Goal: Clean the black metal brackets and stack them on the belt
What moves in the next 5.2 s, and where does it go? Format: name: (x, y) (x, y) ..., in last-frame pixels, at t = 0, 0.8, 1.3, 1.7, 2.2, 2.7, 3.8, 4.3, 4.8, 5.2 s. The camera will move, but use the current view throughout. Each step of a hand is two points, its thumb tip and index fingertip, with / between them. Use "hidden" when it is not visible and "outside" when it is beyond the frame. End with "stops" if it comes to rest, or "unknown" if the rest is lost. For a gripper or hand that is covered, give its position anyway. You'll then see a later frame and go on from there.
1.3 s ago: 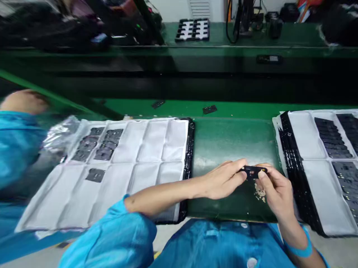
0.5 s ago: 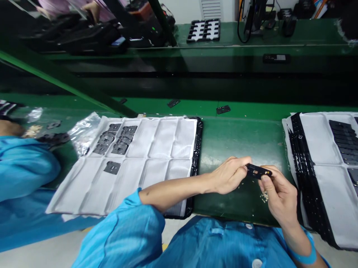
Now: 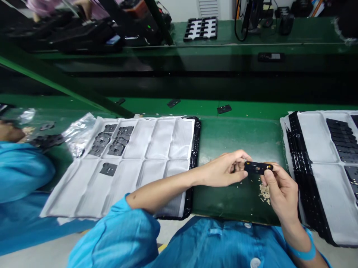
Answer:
black metal bracket: (258, 168) (256, 168) (256, 169) (255, 169) (252, 171) (253, 173) (252, 177) (250, 177) (253, 178) (250, 177)
left hand: (248, 175)/(251, 167) (247, 163)/(244, 171) (248, 166)/(245, 172) (247, 163)/(243, 172) (242, 162)/(238, 176) (244, 165)/(239, 178) (246, 172)/(238, 181) (242, 171)/(236, 177) (246, 173)/(239, 180) (243, 170)/(239, 179)
right hand: (266, 171)/(262, 176) (260, 172)/(252, 163) (261, 173)/(254, 163) (259, 173)/(250, 163) (259, 173)/(253, 168) (261, 172)/(253, 170) (261, 174)/(255, 171) (256, 179)/(251, 173) stops

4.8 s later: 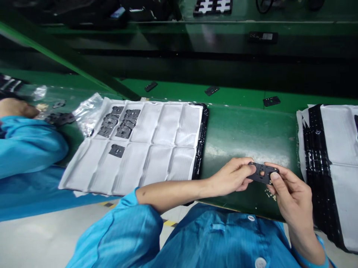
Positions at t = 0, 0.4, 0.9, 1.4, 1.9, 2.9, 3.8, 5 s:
black metal bracket: (263, 174) (260, 173) (261, 174) (265, 164) (345, 116) hidden hidden hidden
black metal bracket: (271, 101) (271, 101) (271, 101) (271, 101) hidden hidden (297, 104) hidden
left hand: (256, 168)/(248, 175) (253, 164)/(248, 173) (259, 169)/(248, 178) (269, 162)/(254, 165) outside (355, 101)/(357, 103) (302, 105)/(300, 99) (353, 116)/(346, 120)
right hand: (270, 173)/(264, 167) (267, 175)/(262, 167) (269, 170)/(260, 168) (267, 170)/(259, 169) (262, 178)/(252, 182) (261, 178)/(252, 182) (261, 180)/(253, 181) (262, 185)/(255, 184)

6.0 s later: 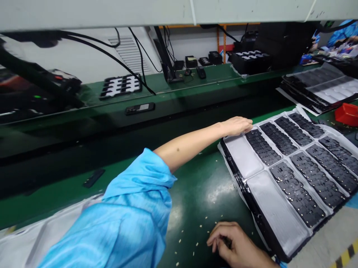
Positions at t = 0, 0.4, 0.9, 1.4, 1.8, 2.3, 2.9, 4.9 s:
left hand: (244, 129)/(244, 134) (246, 132)/(243, 135) (242, 129)/(243, 133) (243, 131)/(243, 133) (243, 130)/(245, 134) (240, 124)/(243, 128) (253, 133)/(253, 134) (212, 139)/(209, 134)
right hand: (216, 243)/(208, 249) (218, 245)/(208, 250) (219, 246)/(208, 250) (218, 246)/(208, 252) (218, 247)/(209, 253) (217, 247)/(208, 252) (218, 243)/(212, 250) (218, 231)/(214, 239)

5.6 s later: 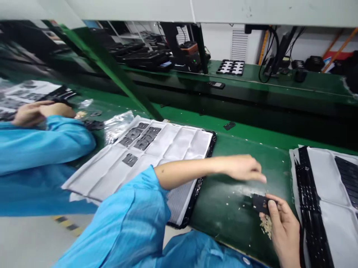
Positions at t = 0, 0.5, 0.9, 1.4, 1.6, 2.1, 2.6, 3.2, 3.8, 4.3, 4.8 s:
black metal bracket: (260, 203) (269, 198) (266, 202) (260, 193) (254, 195) (264, 191) (275, 197) (272, 201) (270, 197) stops
black metal bracket: (229, 126) (235, 126) (247, 160) (241, 162) stops
left hand: (263, 176)/(256, 173) (237, 131)/(235, 124) (246, 166)/(248, 158) (256, 197)/(250, 196) (253, 193)/(249, 195) (259, 188)/(252, 193) (271, 197)/(264, 203) (266, 201)/(259, 208) (266, 198)/(259, 204) (264, 195)/(258, 202) (259, 187)/(254, 196)
right hand: (270, 200)/(266, 196) (269, 199)/(272, 190) (268, 202)/(266, 200) (261, 199)/(258, 198) (260, 198)/(259, 197) (265, 193)/(261, 194) (286, 203)/(276, 196) (280, 201)/(271, 198) (279, 201)/(271, 196) (274, 204)/(268, 197) (271, 201)/(265, 198)

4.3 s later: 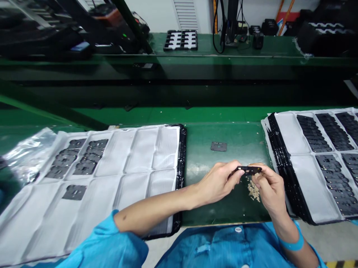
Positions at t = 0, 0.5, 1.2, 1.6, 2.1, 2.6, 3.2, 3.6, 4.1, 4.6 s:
left hand: (242, 172)/(239, 180) (237, 166)/(234, 176) (234, 169)/(232, 174) (235, 168)/(234, 173) (239, 164)/(235, 173) (237, 165)/(233, 177) (240, 167)/(233, 180) (239, 169)/(233, 182) (238, 173)/(234, 183) (240, 174)/(235, 181)

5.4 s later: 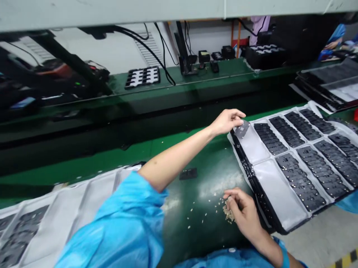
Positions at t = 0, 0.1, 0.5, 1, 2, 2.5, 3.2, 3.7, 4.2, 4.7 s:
black metal bracket: (242, 130) (251, 124) (259, 123) (261, 125) hidden hidden hidden hidden hidden hidden
black metal bracket: (188, 173) (188, 173) hidden hidden (197, 189) (210, 200) (211, 198) (225, 193) (248, 194) (261, 196)
black metal bracket: hidden hidden hidden hidden hidden hidden (164, 139) (199, 180) stops
pile of beige paper scraps: (229, 211) (229, 211) (229, 211) (229, 211) (229, 211) (229, 211) (229, 211) (229, 211) (231, 211) (235, 215)
left hand: (243, 123)/(245, 121) (253, 119)/(255, 116) (263, 120)/(265, 119) (259, 129)/(260, 122) (192, 186)/(195, 189) (182, 171)/(183, 163) (163, 142)/(166, 141) (197, 185)/(200, 176) (241, 225)/(227, 190) (242, 215)/(241, 187)
right hand: (229, 198)/(224, 197) (227, 202)/(222, 202) (225, 207)/(219, 207) (225, 211)/(217, 212) (215, 203)/(211, 199) (214, 201)/(217, 192) (216, 197)/(219, 188) (230, 195)/(235, 185) (252, 196)/(258, 187) (265, 198)/(269, 190)

